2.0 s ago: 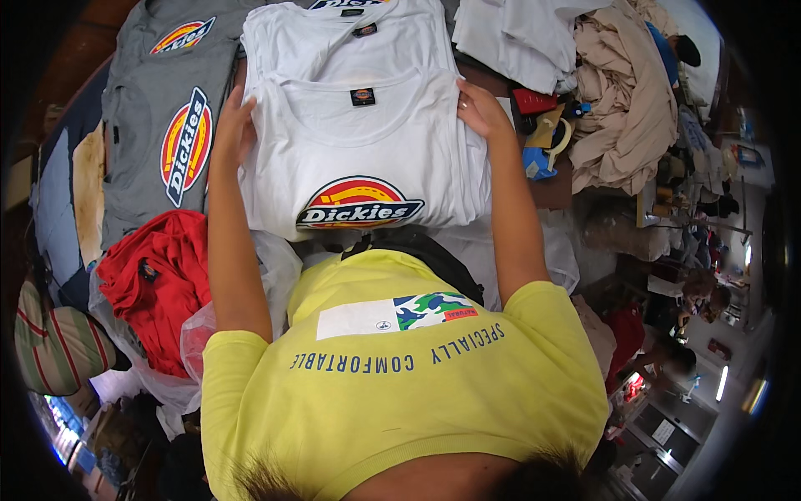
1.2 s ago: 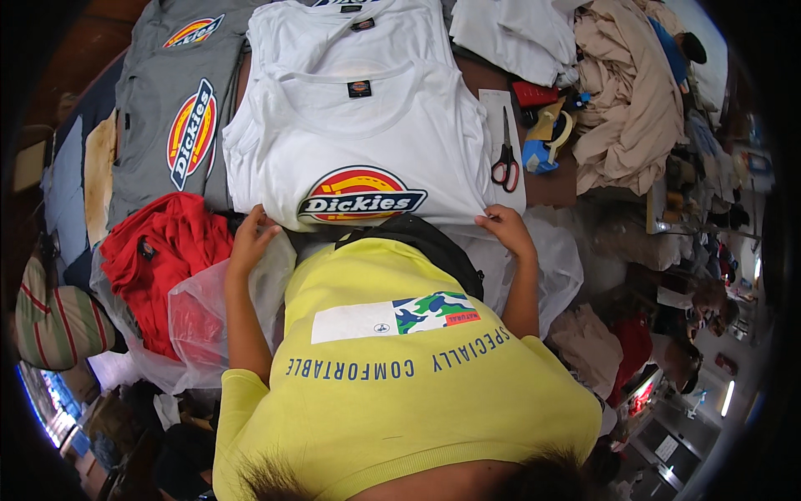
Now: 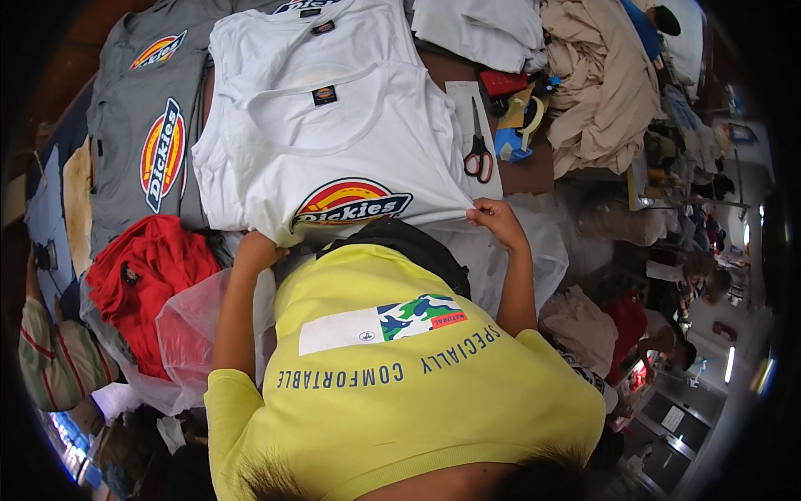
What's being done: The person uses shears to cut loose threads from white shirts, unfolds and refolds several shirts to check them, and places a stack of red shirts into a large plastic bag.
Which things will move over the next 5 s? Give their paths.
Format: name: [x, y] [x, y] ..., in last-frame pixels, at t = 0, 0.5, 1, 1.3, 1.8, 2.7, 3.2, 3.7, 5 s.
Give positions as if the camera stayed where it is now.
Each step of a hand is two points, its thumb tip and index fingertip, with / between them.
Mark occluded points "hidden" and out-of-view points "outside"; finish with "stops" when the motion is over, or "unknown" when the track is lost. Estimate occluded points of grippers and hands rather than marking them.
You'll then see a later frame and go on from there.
white Dickies tank top: [343, 169] [353, 184] [346, 190] [349, 187] [342, 174] [333, 189] [336, 165] stops
left hand: [284, 252]/[280, 236] [231, 265]/[223, 257] [246, 144]/[248, 142] [257, 135]/[271, 142] [220, 87]/[248, 84] [182, 153]/[192, 142] [214, 130]/[210, 122] [302, 180]/[292, 147] [249, 87]/[241, 86]
right hand: [469, 213]/[469, 216] [475, 227]/[473, 226] [460, 115]/[449, 112] [439, 93]/[419, 102] [433, 58]/[405, 71] [474, 78]/[456, 76] [433, 81]/[435, 72] [372, 166]/[371, 134] [393, 61]/[393, 58]

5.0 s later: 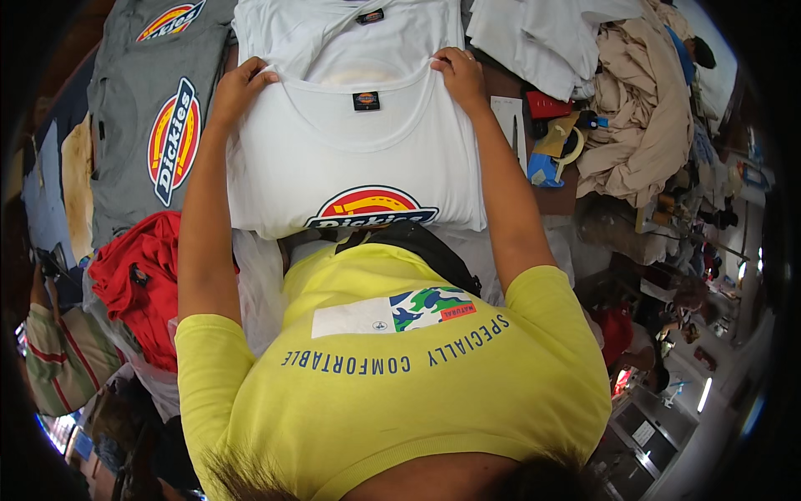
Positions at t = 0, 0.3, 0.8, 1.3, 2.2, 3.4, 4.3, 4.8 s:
white Dickies tank top: [365, 169] [365, 168] [367, 177] [366, 189] [371, 187] [375, 185] [391, 185] [378, 173]
left hand: [276, 73]/[265, 70] [278, 71]/[266, 69] [258, 170]/[261, 164] [281, 219]/[286, 212] [280, 218]/[284, 212] [276, 217]/[280, 210] [407, 172]/[438, 149] [430, 37]/[427, 35]
right hand: [437, 61]/[438, 58] [436, 62]/[439, 58] [470, 137]/[468, 132] [460, 185]/[461, 178] [457, 186]/[459, 180] [454, 187]/[463, 190] [473, 239]/[478, 224] [469, 225]/[474, 226]

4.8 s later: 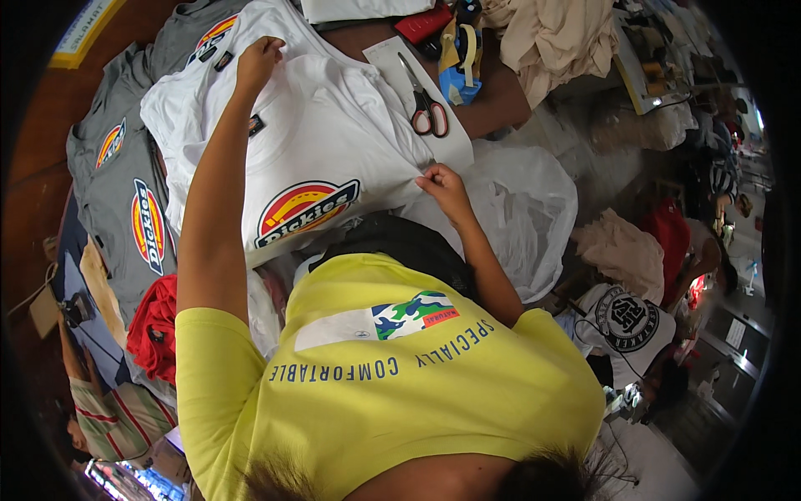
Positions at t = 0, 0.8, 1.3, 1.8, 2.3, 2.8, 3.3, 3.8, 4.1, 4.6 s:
white Dickies tank top: [298, 175] [309, 170] [303, 173] [301, 176] [302, 178] [302, 176] [305, 174] [280, 187] [281, 181] [286, 171]
left hand: [282, 43]/[284, 42] [325, 50]/[315, 46] [261, 105]/[271, 97] [265, 126]/[265, 114] [259, 132]/[265, 116] [258, 129]/[265, 114] [258, 128]/[264, 114] [321, 142]/[301, 100] [249, 226]/[226, 213] [249, 262]/[235, 259]
right hand: [417, 181]/[425, 180] [414, 189]/[423, 179] [418, 196]/[423, 189] [415, 204]/[411, 196] [412, 201]/[410, 192] [410, 199]/[411, 190] [409, 198]/[410, 190] [355, 152]/[364, 113] [331, 102]/[332, 80] [329, 67]/[322, 54]

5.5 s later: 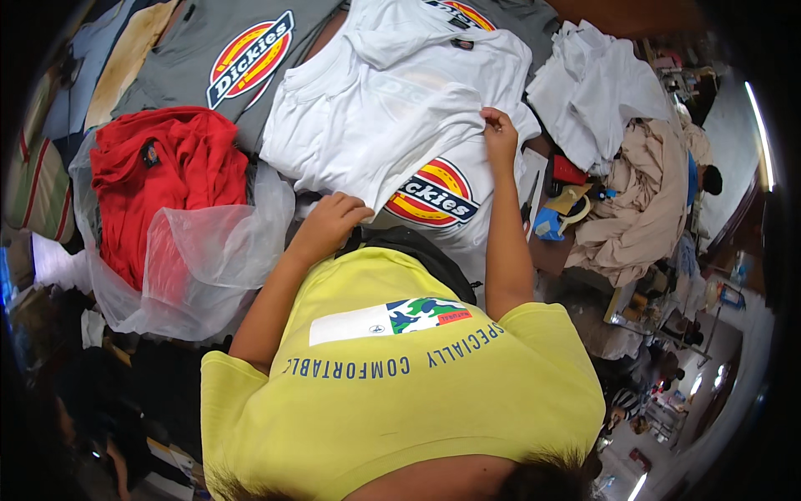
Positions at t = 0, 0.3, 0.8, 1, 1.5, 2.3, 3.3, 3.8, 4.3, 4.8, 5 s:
white Dickies tank top: [419, 169] [426, 169] [427, 170] [426, 169] [428, 169] [416, 162] [415, 158] [417, 159] [418, 159] [406, 196] [401, 203]
left hand: [346, 224]/[356, 215] [356, 230]/[362, 215] [357, 220]/[370, 210] [350, 223]/[356, 217] [345, 231]/[358, 217] [344, 204]/[334, 187] [292, 161]/[291, 145] [289, 153]/[283, 145] [283, 153]/[285, 146] [256, 168]/[259, 162] [264, 174]/[267, 166]
right hand: [485, 115]/[485, 103] [490, 134]/[496, 123] [478, 123]/[485, 111] [487, 122]/[489, 115] [486, 125]/[489, 116] [489, 113]/[492, 105] [465, 254]/[472, 251] [459, 247]/[475, 247] [472, 247]/[481, 247] [498, 279]/[498, 273] [492, 273]/[493, 263]

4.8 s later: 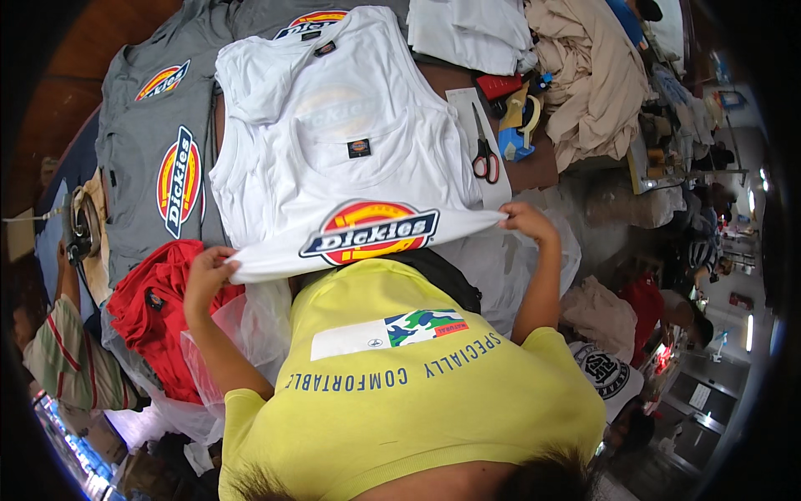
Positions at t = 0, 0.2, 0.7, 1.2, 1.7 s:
white Dickies tank top: [365, 207] [364, 215] [340, 79] [331, 80] [345, 140]
left hand: [235, 262]/[236, 256] [244, 263]/[244, 255] [81, 88]/[84, 77] [188, 176]/[184, 161] [297, 89]/[283, 79]
right hand: [499, 223]/[497, 217] [487, 222]/[484, 213] [545, 1]/outside [490, 96]/[488, 83] [387, 48]/[404, 36]

